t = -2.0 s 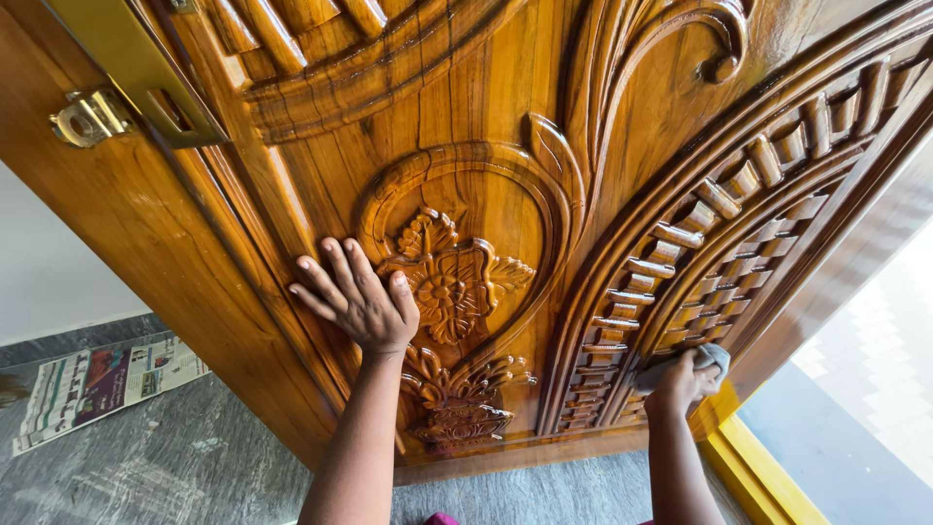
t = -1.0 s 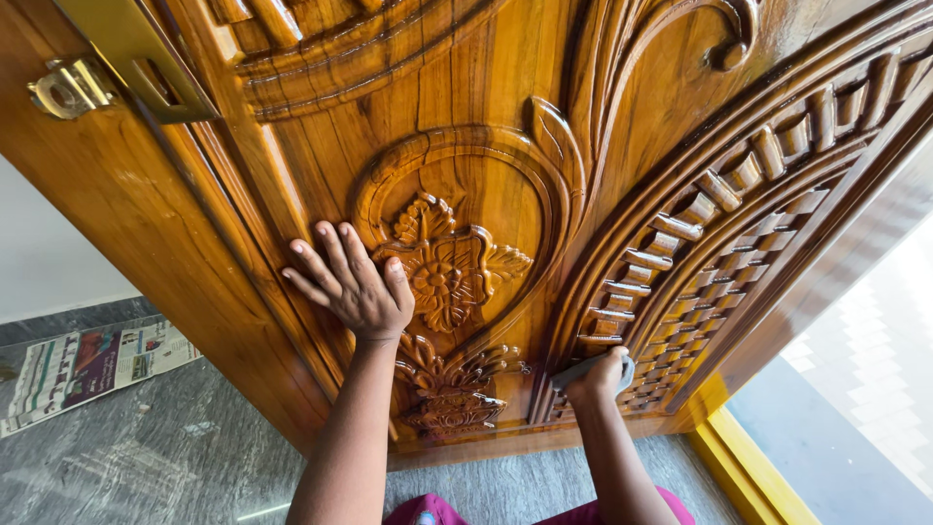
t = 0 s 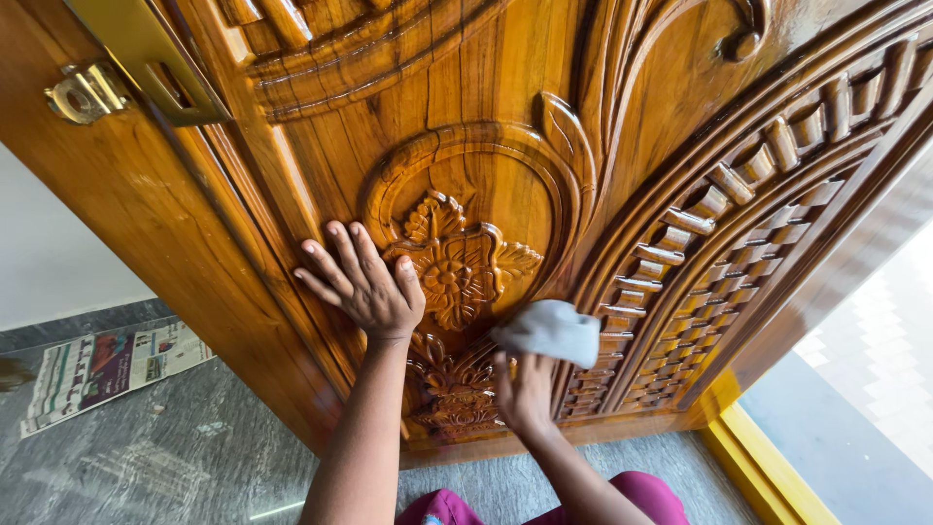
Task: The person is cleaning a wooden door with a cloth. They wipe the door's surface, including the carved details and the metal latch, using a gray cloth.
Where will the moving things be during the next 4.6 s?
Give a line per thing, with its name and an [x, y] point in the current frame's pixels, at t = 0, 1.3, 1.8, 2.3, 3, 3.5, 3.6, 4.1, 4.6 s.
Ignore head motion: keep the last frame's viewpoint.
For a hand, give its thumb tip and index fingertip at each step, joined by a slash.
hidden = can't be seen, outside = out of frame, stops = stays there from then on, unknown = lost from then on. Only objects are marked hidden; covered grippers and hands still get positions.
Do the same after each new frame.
gray cloth: [551, 332] [689, 331] [440, 379] [570, 314] [565, 324] [596, 299] [568, 318] [472, 354] [455, 127]
left hand: [400, 259]/[351, 224] [402, 258]/[354, 225] [400, 258]/[351, 224] [401, 257]/[351, 223] [403, 257]/[352, 224] [402, 256]/[353, 222] [401, 256]/[352, 224] [395, 258]/[349, 224] [384, 279]/[357, 240]
right hand: [501, 356]/[522, 324] [642, 312]/[661, 309] [430, 418]/[417, 386] [528, 324]/[532, 303] [541, 339]/[538, 316] [543, 299]/[561, 282] [515, 320]/[533, 298] [474, 379]/[451, 348] [410, 199]/[397, 124]

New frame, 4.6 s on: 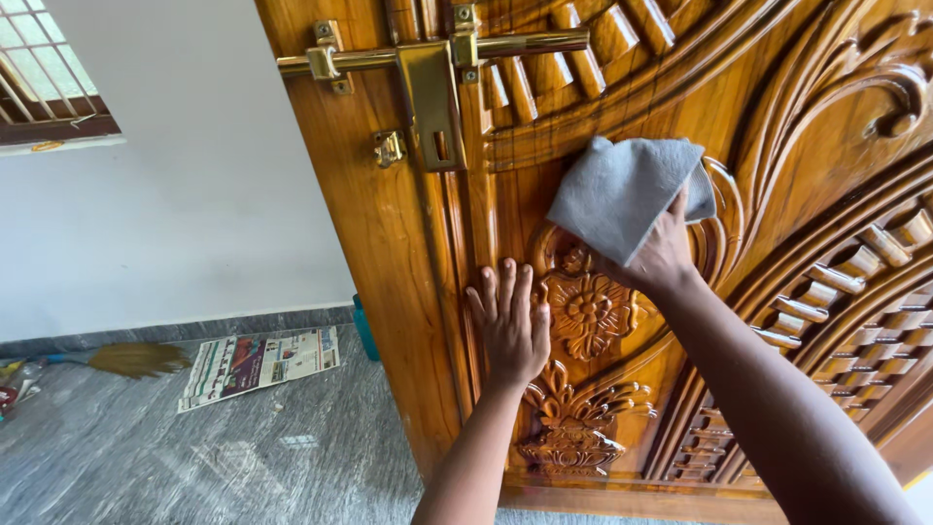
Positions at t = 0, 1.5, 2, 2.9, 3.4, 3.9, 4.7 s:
gray cloth: [627, 194] [566, 406] [573, 452] [598, 482] [585, 466] [648, 417] [625, 253]
left hand: [538, 312]/[518, 277] [450, 420]/[425, 403] [557, 488]/[549, 446] [571, 478]/[569, 454] [545, 455]/[538, 434] [566, 446]/[563, 435] [545, 319]/[537, 286]
right hand: [577, 248]/[578, 188] [555, 434]/[551, 403] [605, 434]/[576, 429] [621, 439]/[618, 428] [606, 455]/[605, 451] [693, 417]/[674, 391] [569, 289]/[579, 248]

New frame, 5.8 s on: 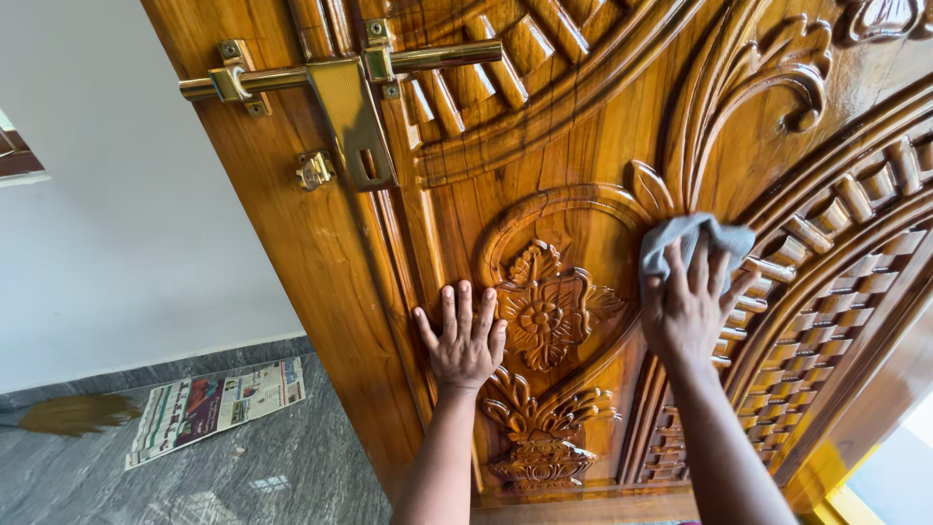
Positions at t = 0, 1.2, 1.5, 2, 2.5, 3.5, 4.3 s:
gray cloth: [694, 248] [688, 355] [548, 416] [600, 367] [508, 417] [520, 421] [580, 405]
right hand: [655, 275]/[672, 238] [640, 365]/[686, 342] [521, 457]/[534, 416] [557, 396]/[582, 361] [487, 463]/[482, 419] [508, 462]/[496, 428] [551, 439]/[552, 410]

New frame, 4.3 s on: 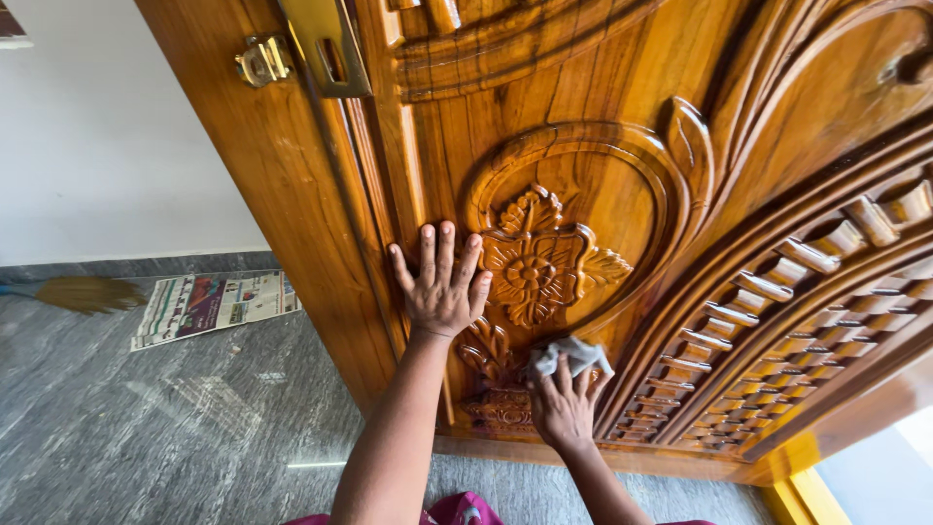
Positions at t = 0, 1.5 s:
gray cloth: [570, 359] [634, 415]
left hand: [486, 272]/[476, 234] [627, 296]/[651, 263]
right hand: [534, 387]/[540, 360] [657, 404]/[649, 399]

